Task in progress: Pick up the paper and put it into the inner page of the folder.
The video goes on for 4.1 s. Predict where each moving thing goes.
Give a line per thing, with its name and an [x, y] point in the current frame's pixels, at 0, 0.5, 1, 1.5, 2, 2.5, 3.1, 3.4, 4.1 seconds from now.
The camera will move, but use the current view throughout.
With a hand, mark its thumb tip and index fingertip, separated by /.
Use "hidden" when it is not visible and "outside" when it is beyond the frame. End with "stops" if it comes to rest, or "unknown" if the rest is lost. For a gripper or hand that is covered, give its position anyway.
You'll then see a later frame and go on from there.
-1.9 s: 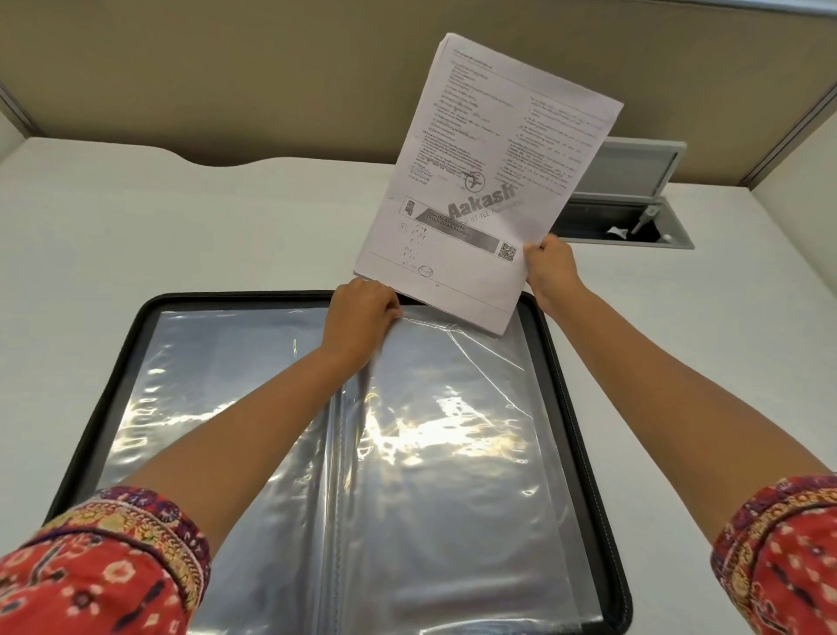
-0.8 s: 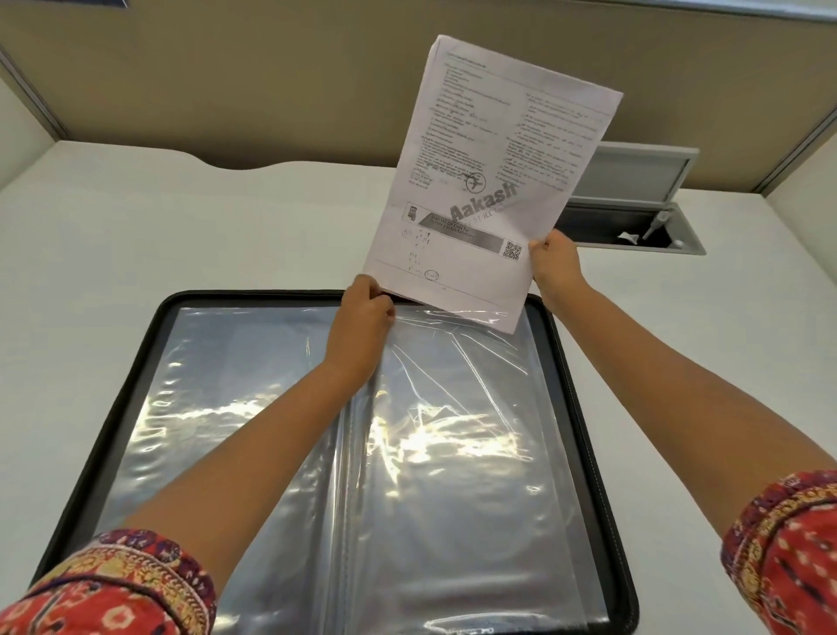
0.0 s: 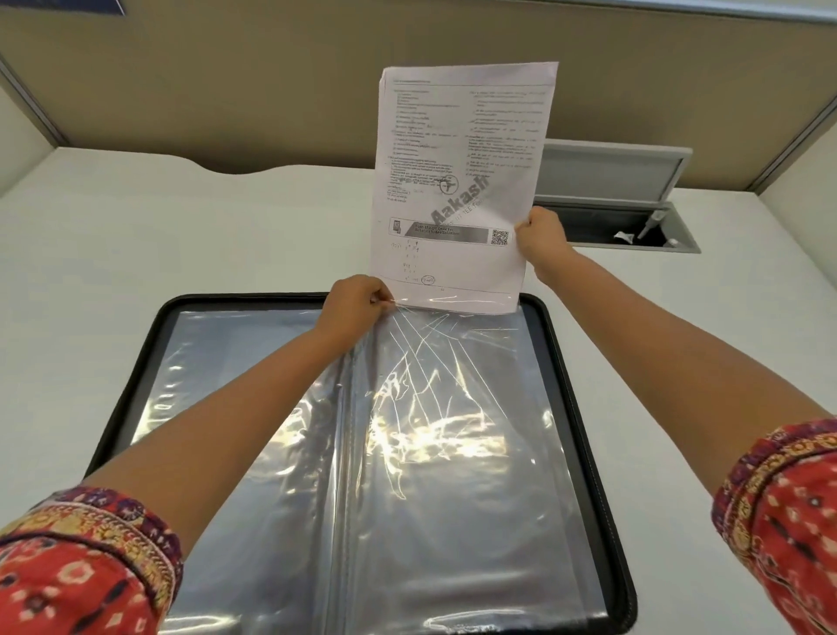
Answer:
printed paper sheets: [458, 187] [452, 170] [452, 203] [442, 205] [424, 195] [438, 218] [435, 272] [434, 284] [438, 294]
left hand: [385, 303]/[388, 302] [386, 301]/[384, 301] [391, 305]/[387, 306] [390, 303]/[389, 300] [453, 309]/[442, 307] [485, 298]/[483, 299] [361, 272]/[353, 261] [361, 278]/[358, 270] [364, 274]/[363, 293]
right hand: [526, 228]/[511, 229] [514, 220]/[496, 213] [523, 235]/[507, 233] [523, 220]/[508, 226] [497, 225]/[483, 230] [509, 245]/[493, 250] [498, 289]/[493, 293] [504, 272]/[503, 288] [502, 269]/[506, 276]

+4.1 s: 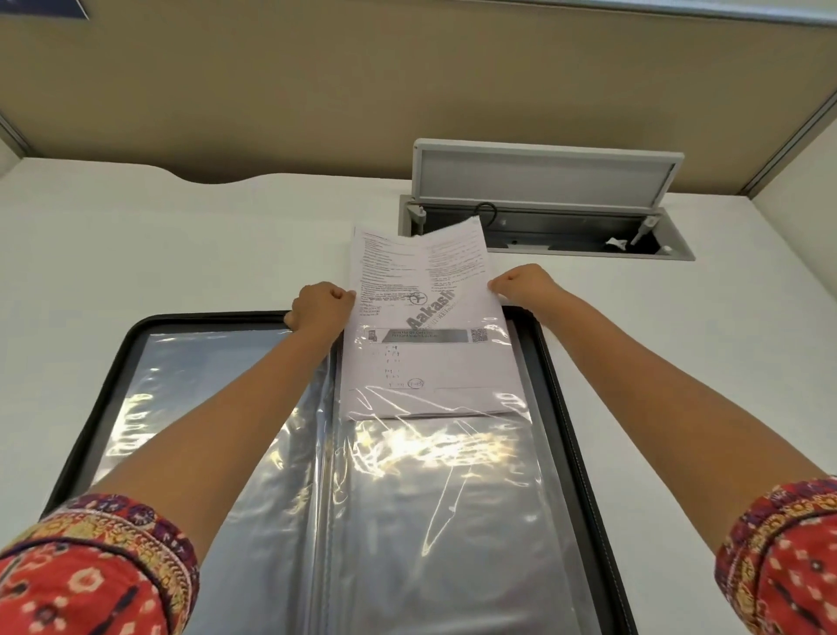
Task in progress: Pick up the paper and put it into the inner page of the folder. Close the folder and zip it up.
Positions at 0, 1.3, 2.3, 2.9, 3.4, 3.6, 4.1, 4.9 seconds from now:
printed paper sheets: [425, 309] [425, 332] [426, 390] [436, 459] [435, 482] [445, 481] stops
left hand: [347, 289]/[346, 309] [320, 325]/[303, 301] [318, 326]/[303, 302] [313, 328]/[297, 301] [314, 329]/[298, 302] [315, 329]/[299, 302] [273, 386]/[274, 354] [136, 519]/[110, 487]
right hand: [492, 282]/[496, 289] [455, 243]/[463, 220] [428, 270]/[424, 281] [427, 304]/[421, 317] [443, 319]/[431, 325] [458, 319]/[436, 307] [525, 457]/[525, 425] [563, 523]/[559, 491]

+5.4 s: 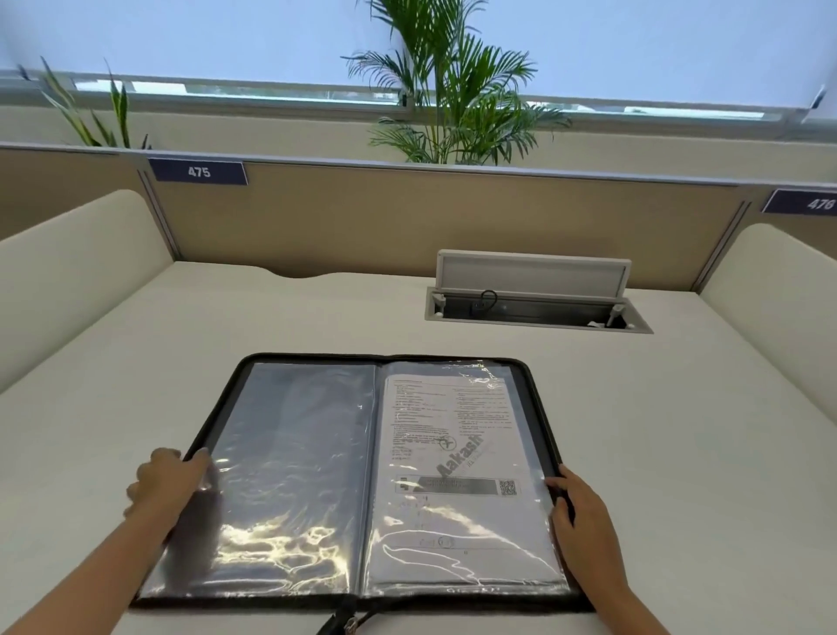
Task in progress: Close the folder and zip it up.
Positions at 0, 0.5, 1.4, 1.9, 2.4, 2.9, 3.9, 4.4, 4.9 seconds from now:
maroon and black zip folder: [371, 466] [378, 455] [413, 451] [459, 443] [482, 456] [482, 456] [479, 453] stops
left hand: [204, 457]/[177, 468] [199, 408]/[192, 398] [352, 362]/[360, 369] [388, 409]/[391, 422] [373, 472]/[372, 468] [342, 521]/[352, 501] [346, 565]/[342, 567] [335, 549]/[333, 560] [333, 549]/[329, 560]
right hand: [561, 499]/[545, 481] [565, 493]/[549, 475] [584, 505]/[566, 482] [580, 514]/[563, 495] [612, 506]/[603, 490] [513, 532]/[510, 536] [358, 618]/[357, 610] [424, 598]/[439, 618] [515, 609]/[545, 625]

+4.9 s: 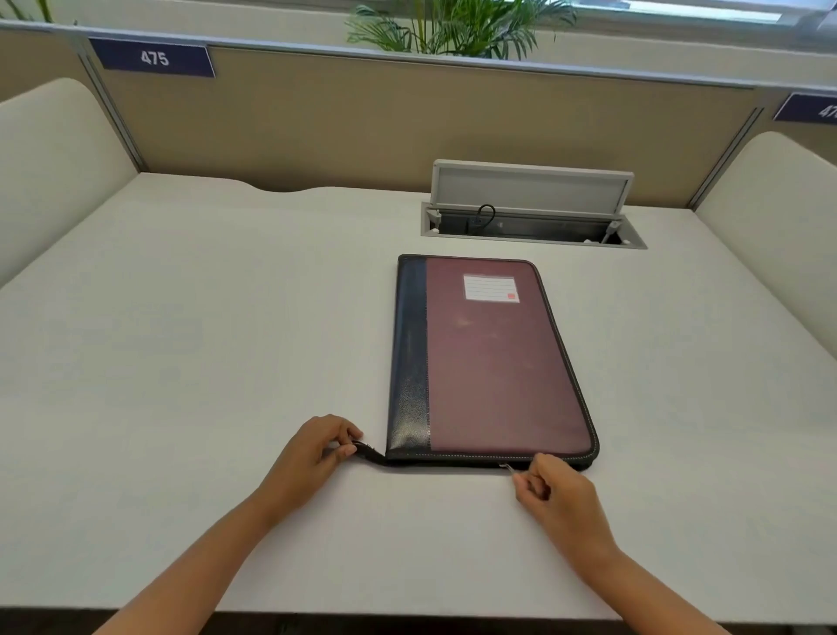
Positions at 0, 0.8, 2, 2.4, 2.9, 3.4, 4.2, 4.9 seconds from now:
maroon and black zip folder: [481, 354] [480, 354] [470, 357] [469, 357] [465, 371] [464, 375] [468, 369] [474, 364]
left hand: [347, 443]/[345, 451] [349, 447]/[362, 443] [469, 389]/[449, 378] [465, 394]/[448, 378] [445, 327]/[421, 306] [442, 323]/[410, 296] stops
right hand: [516, 484]/[547, 492] [599, 455]/[619, 460] [552, 332]/[553, 336] [547, 309]/[547, 316] [557, 333]/[556, 336] [553, 298]/[553, 304] [524, 258]/[520, 257] [420, 242]/[410, 241]

